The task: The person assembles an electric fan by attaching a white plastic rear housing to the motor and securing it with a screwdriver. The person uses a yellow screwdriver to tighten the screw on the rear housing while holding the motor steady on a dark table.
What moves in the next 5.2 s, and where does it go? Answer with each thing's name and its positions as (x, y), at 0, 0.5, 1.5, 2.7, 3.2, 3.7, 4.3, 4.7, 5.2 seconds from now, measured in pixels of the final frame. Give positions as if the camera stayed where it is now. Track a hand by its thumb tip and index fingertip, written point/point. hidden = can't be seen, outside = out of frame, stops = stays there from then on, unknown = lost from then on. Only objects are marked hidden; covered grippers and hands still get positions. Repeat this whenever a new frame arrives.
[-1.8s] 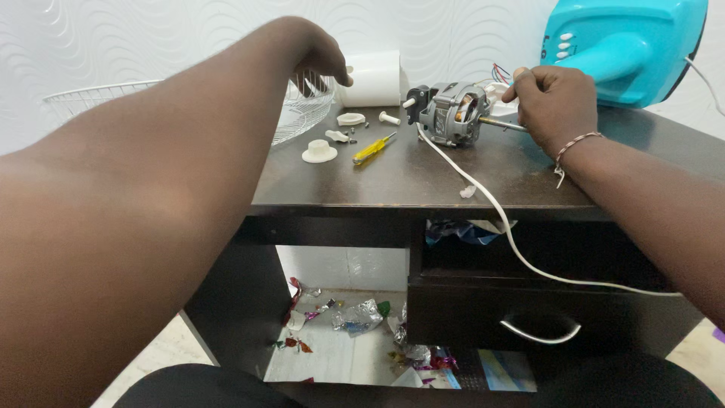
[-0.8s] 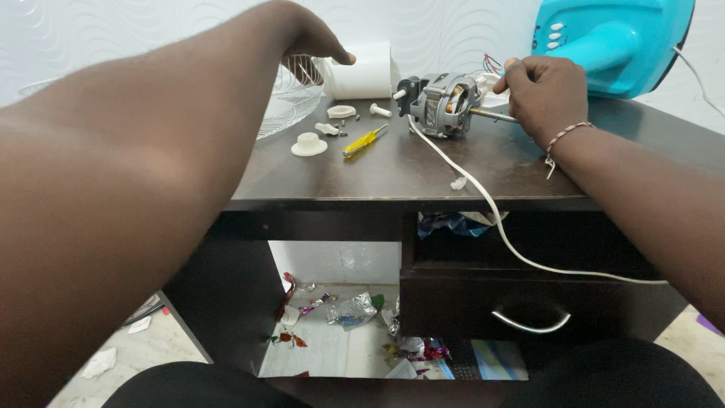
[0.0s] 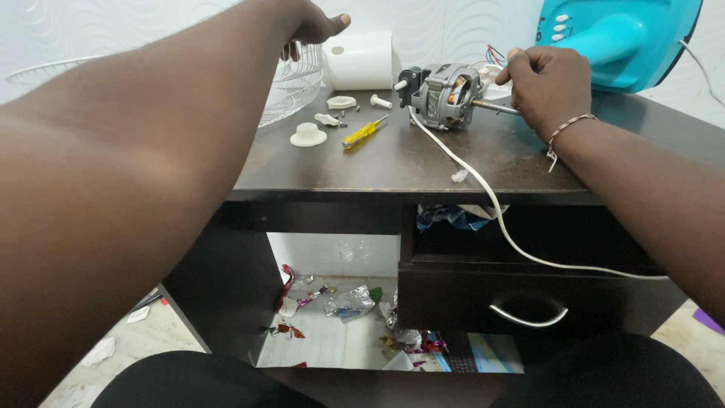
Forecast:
white round slotted motor housing: hidden hidden (392, 16) (537, 45) (549, 51) (550, 57) (541, 59) (543, 55) (537, 54)
metal fan motor with shaft: (445, 96) (445, 96) (445, 96) (460, 102) (457, 97) (454, 97) (453, 95) (455, 87) (449, 82)
left hand: (351, 19)/(306, 35) (351, 28)/(307, 52) outside (457, 142)/(461, 64) (464, 135)/(435, 66) (460, 138)/(406, 77) (461, 130)/(407, 70) (462, 107)/(424, 91) (457, 82)/(412, 112)
right hand: (511, 50)/(500, 80) (510, 52)/(499, 82) (507, 64)/(524, 38) (551, 55)/(554, 49) (572, 58)/(557, 64) (571, 59)/(560, 65) (562, 60)/(555, 64) (565, 59)/(552, 59) (560, 59)/(544, 64)

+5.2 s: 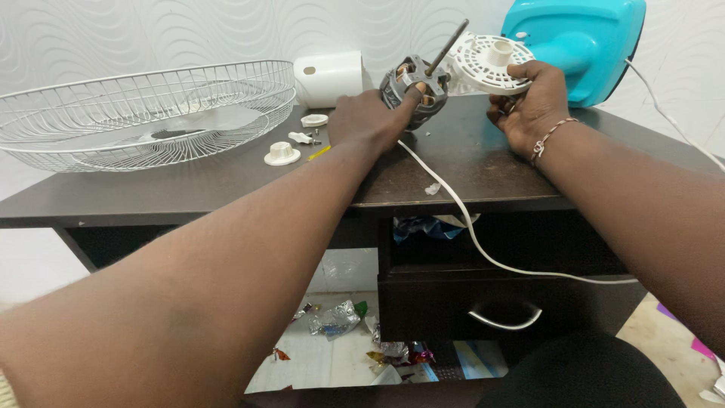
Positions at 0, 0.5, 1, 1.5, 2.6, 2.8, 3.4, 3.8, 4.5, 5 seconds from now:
white round slotted motor housing: (494, 62) (487, 45) (483, 47) (482, 48) (429, 65) (425, 74) (436, 62) (447, 67) (466, 72) (476, 64)
metal fan motor with shaft: (415, 90) (411, 90) (410, 87) (409, 91) (401, 106) (403, 115) (403, 110) (400, 105) (407, 98) (413, 96)
left hand: (422, 90)/(382, 119) (417, 89)/(384, 103) (417, 87)/(388, 98) (413, 90)/(383, 106) (400, 101)/(377, 81) (397, 104)/(380, 80) (395, 97)/(384, 78) (403, 103)/(383, 76) (414, 110)/(386, 80) (411, 107)/(384, 78)
right hand: (514, 66)/(501, 71) (511, 60)/(487, 59) (507, 62)/(482, 60) (506, 60)/(480, 60) (453, 74)/(450, 40) (444, 86)/(456, 49) (467, 58)/(482, 32) (489, 51)/(482, 38) (515, 35)/(506, 31) (516, 39)/(519, 40)

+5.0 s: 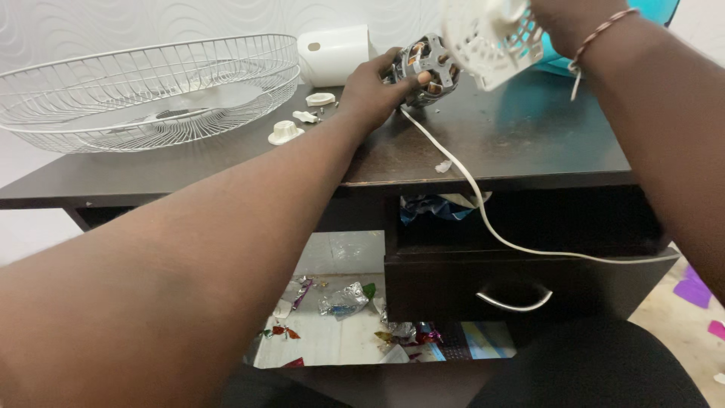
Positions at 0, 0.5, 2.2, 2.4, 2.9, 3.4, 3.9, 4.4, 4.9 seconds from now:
white round slotted motor housing: (494, 34) hidden hidden (444, 35) (434, 44) (425, 39) (419, 38) (421, 41) (419, 60)
metal fan motor with shaft: (425, 70) (419, 75) (415, 84) (416, 83) (414, 87) (412, 83) (409, 78) (398, 81) (388, 90)
left hand: (422, 82)/(395, 51) (420, 72)/(391, 49) (413, 61)/(392, 42) (410, 61)/(392, 43) (405, 66)/(390, 42) (402, 60)/(387, 41) (397, 55)/(381, 49) (391, 46)/(391, 39) (412, 55)/(383, 44)

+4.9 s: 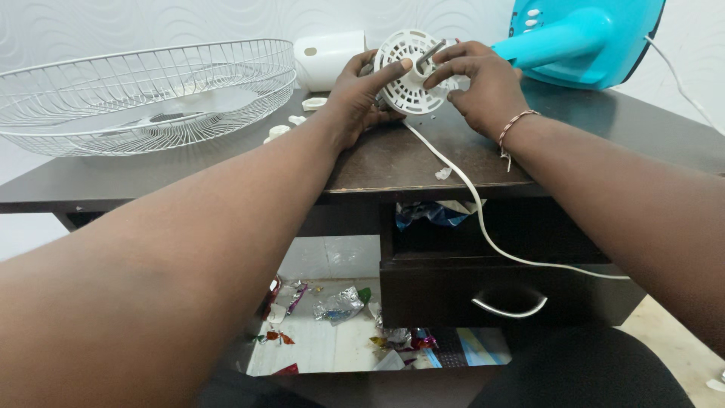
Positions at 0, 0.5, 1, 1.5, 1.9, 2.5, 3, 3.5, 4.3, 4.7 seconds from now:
white round slotted motor housing: (412, 71) (407, 74) (408, 72) (410, 72) (409, 72) (410, 73) (419, 35) (417, 47) stops
left hand: (405, 67)/(378, 55) (395, 74)/(378, 59) (399, 61)/(376, 58) (400, 67)/(378, 61) (401, 68)/(379, 60) (400, 69)/(381, 62) (382, 98)/(370, 81) (368, 98)/(353, 82) (365, 110)/(349, 94) (365, 111)/(349, 95)
right hand: (451, 101)/(430, 90) (418, 115)/(433, 68) (406, 123)/(420, 49) (408, 125)/(421, 50) (406, 125)/(418, 50) (449, 23)/(441, 9) (319, 115)/(324, 119) (317, 127)/(328, 126) (318, 128)/(316, 119) (317, 122)/(310, 124)

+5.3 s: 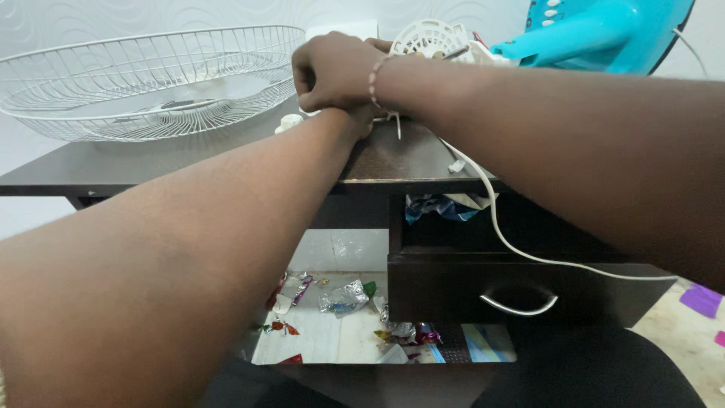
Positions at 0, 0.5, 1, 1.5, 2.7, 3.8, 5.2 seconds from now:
white round slotted motor housing: (429, 40) (424, 71) (424, 71) (423, 71) (425, 71) (426, 65) (433, 33)
left hand: (389, 98)/(372, 80) (416, 62)/(396, 55) (415, 62)/(396, 55) (415, 62)/(396, 55) (416, 61)/(396, 54) (419, 58)/(398, 51) (376, 83)/(350, 55)
right hand: (309, 104)/(313, 96) (407, 17)/(413, 17) (431, 37)/(429, 34) (427, 41)/(429, 47) (433, 42)/(437, 53) (466, 12)/(469, 9) (319, 124)/(331, 118)

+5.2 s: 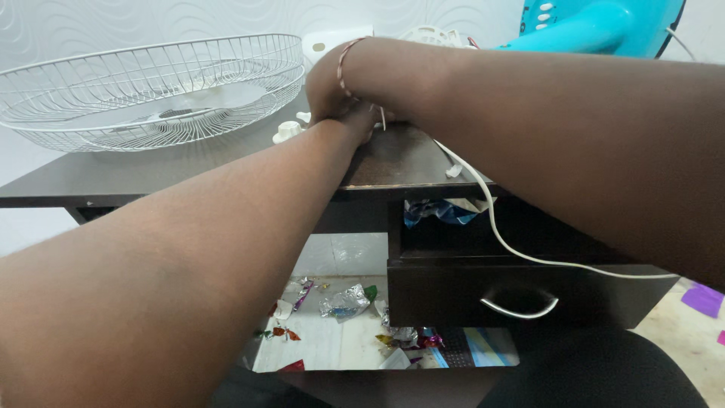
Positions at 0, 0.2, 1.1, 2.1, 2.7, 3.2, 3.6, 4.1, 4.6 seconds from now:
white round slotted motor housing: (432, 36) (431, 36) (431, 41) (424, 78) stops
yellow screwdriver: hidden hidden hidden (424, 31) (496, 12) (482, 20) (486, 21) (479, 30) (480, 31)
left hand: (376, 85)/(350, 58) (375, 88)/(350, 62) (392, 97)/(372, 75) (419, 66)/(411, 52) (418, 67)/(405, 53) stops
right hand: (320, 126)/(331, 121) (321, 125)/(331, 122) (321, 131)/(329, 122) (454, 22)/(451, 31) (488, 9)/(510, 2) (476, 15)/(496, 14) stops

